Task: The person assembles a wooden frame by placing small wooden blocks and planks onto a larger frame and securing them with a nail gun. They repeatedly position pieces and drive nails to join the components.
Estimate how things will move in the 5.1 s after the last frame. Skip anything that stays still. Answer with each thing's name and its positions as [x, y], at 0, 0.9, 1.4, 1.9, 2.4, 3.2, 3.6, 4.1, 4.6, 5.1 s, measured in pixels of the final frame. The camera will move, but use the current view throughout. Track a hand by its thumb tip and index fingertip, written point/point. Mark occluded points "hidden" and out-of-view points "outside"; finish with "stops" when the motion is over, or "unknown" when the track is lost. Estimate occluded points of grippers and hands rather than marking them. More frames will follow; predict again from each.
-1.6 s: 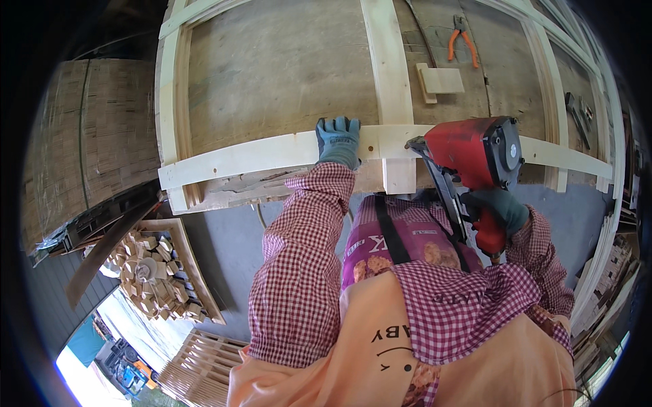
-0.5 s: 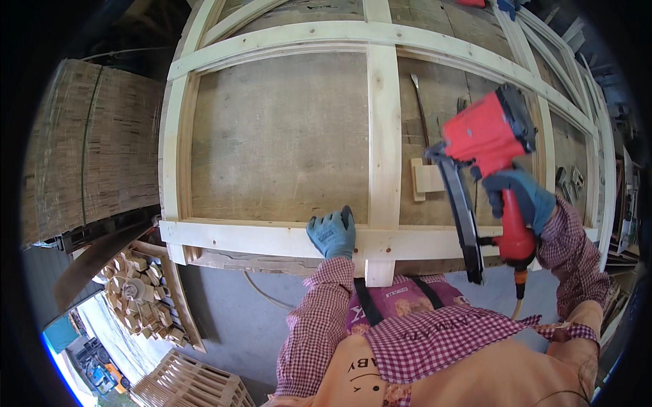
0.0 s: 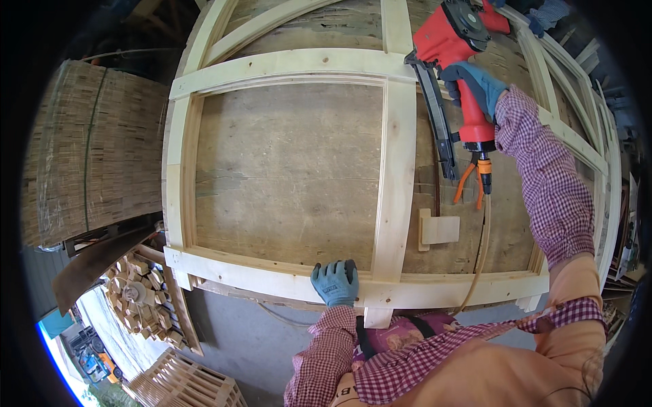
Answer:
red pneumatic nail gun: [458, 71] [459, 89] [509, 347] [497, 376] [537, 341] [538, 324] [556, 316] [553, 312] [556, 312] [585, 275]
left hand: [350, 265]/[343, 266] [349, 266]/[342, 266] [336, 249]/[329, 253] [460, 312]/[462, 302] [505, 287]/[498, 289] [504, 291]/[498, 288] [505, 293]/[499, 291] [504, 298]/[501, 296] [512, 300]/[504, 297] [514, 263]/[509, 259]
right hand: [447, 72]/[453, 83] [446, 93]/[450, 106] [494, 359]/[499, 346] [490, 383]/[493, 377] [532, 345]/[533, 342] [535, 332]/[536, 325] [550, 326]/[548, 325] [549, 321]/[546, 322] [551, 323]/[549, 321] [581, 286]/[579, 280]

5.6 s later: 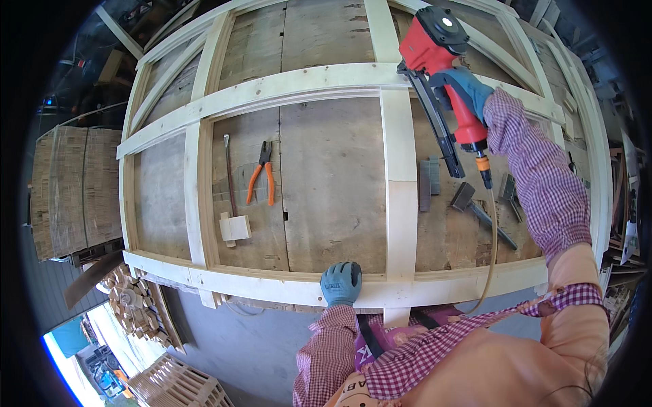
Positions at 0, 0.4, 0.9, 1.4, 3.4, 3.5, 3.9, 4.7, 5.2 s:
red pneumatic nail gun: [443, 73] [442, 76] [432, 75] [497, 231] [548, 327] [548, 332] [562, 325] [591, 232] [587, 218]
left hand: [357, 272]/[350, 266] [359, 274]/[352, 267] [358, 272]/[352, 264] [357, 265]/[349, 261] [343, 259]/[340, 251] [343, 259]/[340, 250] [443, 288]/[442, 277] [540, 270]/[539, 246] [534, 264]/[520, 248]
right hand: [436, 82]/[440, 92] [434, 83]/[440, 92] [426, 83]/[431, 93] [492, 240]/[492, 237] [538, 336]/[543, 319] [538, 342]/[543, 326] [554, 334]/[552, 329] [588, 234]/[586, 227] [607, 214]/[608, 211]

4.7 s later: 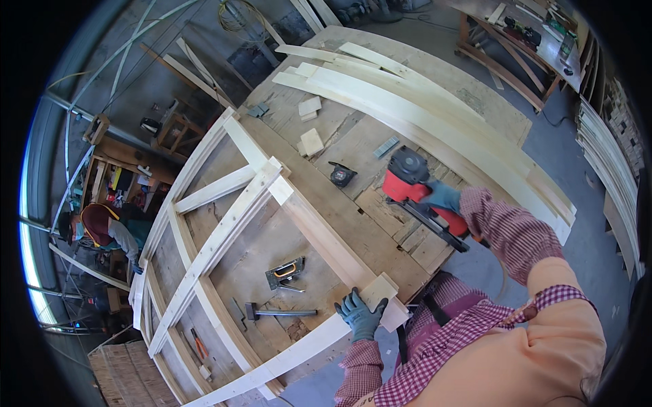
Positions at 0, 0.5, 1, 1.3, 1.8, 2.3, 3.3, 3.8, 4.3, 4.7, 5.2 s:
red pneumatic nail gun: [420, 195] [418, 178] stops
short wooden brace plank: [416, 77] [409, 77] [402, 83] [402, 79] [341, 65] [223, 172] [217, 194] [220, 186] stops
left hand: [385, 302]/[353, 289] [373, 301]/[337, 306] [380, 305]/[345, 312] [373, 294]/[347, 306] [321, 241]/[315, 256] [325, 235]/[317, 249] [329, 240]/[318, 252] [330, 240]/[318, 251] stops
right hand: [419, 203]/[419, 193] [460, 118]/[463, 109] [465, 122]/[473, 120] [470, 115]/[476, 115] [432, 81]/[433, 86] [267, 146]/[278, 148] [247, 172]/[256, 169] [257, 154]/[257, 150] [261, 163]/[260, 159] [263, 151]/[265, 154] [264, 169]/[265, 160]

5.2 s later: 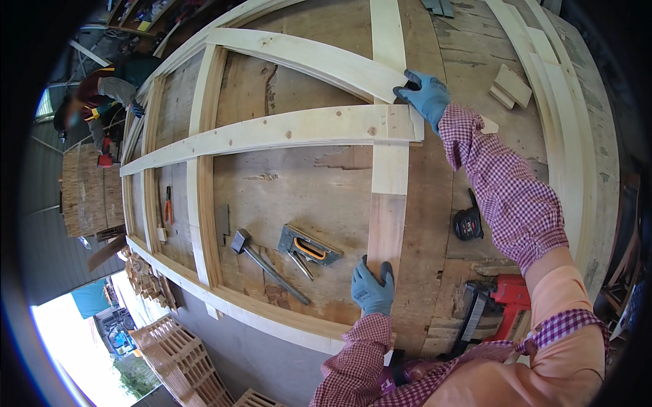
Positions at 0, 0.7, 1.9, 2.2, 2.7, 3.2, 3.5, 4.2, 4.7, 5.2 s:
red pneumatic nail gun: [506, 303] [506, 303] [506, 303] [506, 303] [506, 303] [506, 303] [506, 303] [507, 295] [521, 307] [525, 311]
short wooden brace plank: [311, 58] [312, 56] [300, 53] [295, 51] [294, 54] [298, 55] [302, 55] stops
left hand: [386, 267]/[364, 258] [380, 267]/[362, 261] [387, 264]/[364, 257] [389, 263]/[366, 257] [382, 267]/[364, 259] [381, 271]/[362, 261] [382, 265]/[363, 260] [383, 257]/[364, 253] [347, 159]/[323, 135] [374, 94]/[359, 69]
right hand: [397, 90]/[406, 75] [392, 97]/[404, 82] [383, 102]/[397, 66] [380, 97]/[392, 70] [369, 99]/[381, 69] [376, 101]/[390, 72] [428, 53]/[439, 39] [497, 321]/[503, 310] [511, 329]/[527, 312] [510, 329]/[510, 319]

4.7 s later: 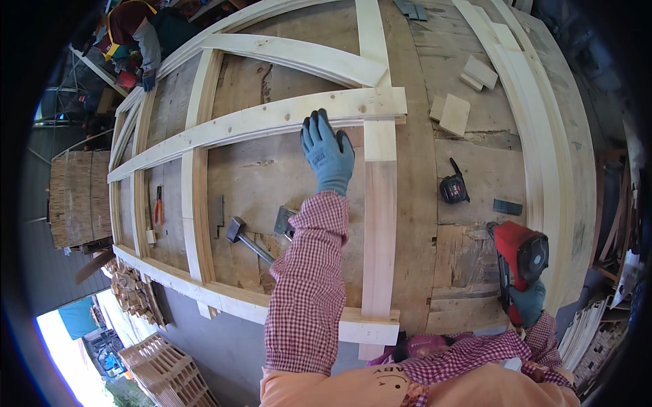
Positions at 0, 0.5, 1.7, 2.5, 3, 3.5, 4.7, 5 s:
red pneumatic nail gun: [517, 265] [522, 260] [393, 46] [380, 52] [392, 56] [519, 181] [528, 248] [489, 261]
left hand: [341, 135]/[321, 113] [362, 84]/[348, 64] [358, 84]/[347, 67] [361, 85]/[346, 65] [356, 85]/[346, 66] [352, 86]/[338, 65] [379, 320]/[356, 304] [382, 314]/[357, 295]
right hand: [512, 289]/[524, 270] [511, 288]/[510, 279] [425, 67]/[432, 79] [420, 73]/[432, 82] [423, 81]/[433, 88] [530, 219]/[531, 218] [518, 260]/[532, 244] [483, 283]/[501, 256]

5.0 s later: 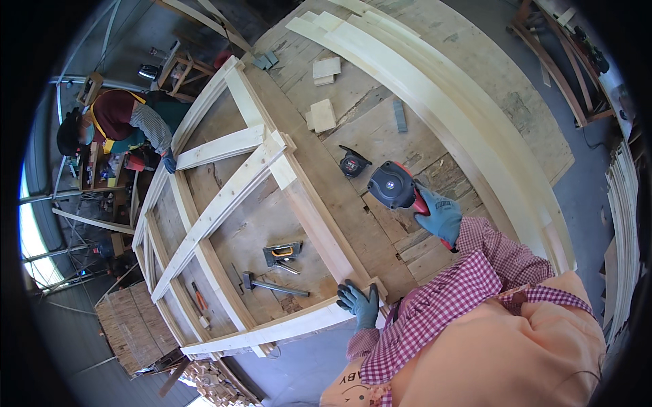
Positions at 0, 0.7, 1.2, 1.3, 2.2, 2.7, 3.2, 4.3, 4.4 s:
red pneumatic nail gun: [405, 195] [431, 193] stops
long pale wooden plank: [433, 107] [433, 107] [433, 107] [433, 107] [475, 182] [441, 185] [374, 193] [425, 161] [425, 162]
longer pale wooden plank: hidden [481, 147] [481, 147] [481, 147] [506, 200] [490, 216] [483, 208] [459, 183] [458, 183]
left hand: [373, 287]/[344, 282] [370, 286]/[336, 280] [357, 295]/[326, 280] [350, 294]/[326, 279] [438, 258]/[432, 242] [499, 257]/[495, 256] [460, 295]/[466, 297] [505, 277]/[492, 274] [504, 281]/[491, 278]
right hand: [417, 215]/[419, 184] [474, 217]/[478, 193] [556, 293]/[560, 309] [560, 287]/[553, 297] [557, 296]/[546, 293] [537, 317]/[531, 309] [538, 304]/[530, 297] [523, 304]/[521, 295] [519, 306]/[521, 295]

